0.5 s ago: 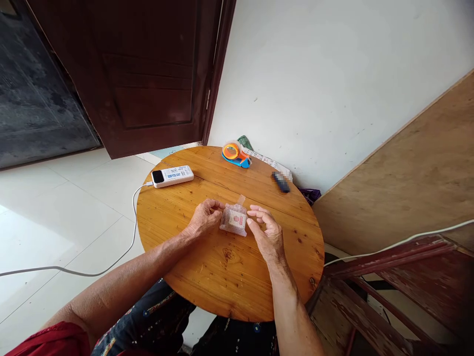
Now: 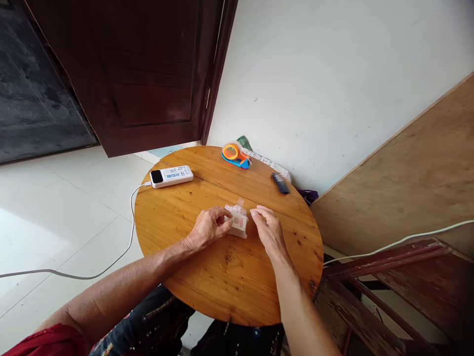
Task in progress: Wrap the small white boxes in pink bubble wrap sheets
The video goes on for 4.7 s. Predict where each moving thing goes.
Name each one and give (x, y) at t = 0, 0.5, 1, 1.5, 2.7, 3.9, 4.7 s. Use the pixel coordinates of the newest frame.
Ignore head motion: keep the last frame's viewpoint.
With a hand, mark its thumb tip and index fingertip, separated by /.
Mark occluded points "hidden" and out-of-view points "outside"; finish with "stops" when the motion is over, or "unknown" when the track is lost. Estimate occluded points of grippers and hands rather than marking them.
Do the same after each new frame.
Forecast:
right hand: (251, 210)/(248, 213) (240, 206)/(240, 210) (240, 228)/(233, 219) (241, 232)/(237, 221) (244, 222)/(236, 224) (252, 228)/(243, 219) (243, 208)/(243, 214)

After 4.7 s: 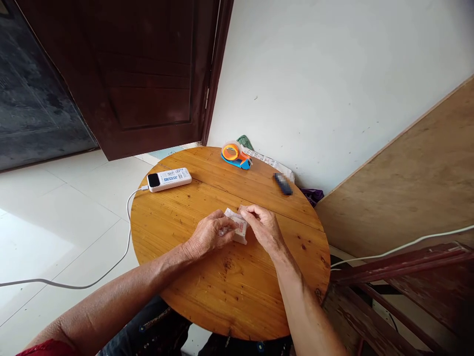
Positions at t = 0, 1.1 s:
right hand: (243, 211)/(243, 218) (240, 233)/(236, 218)

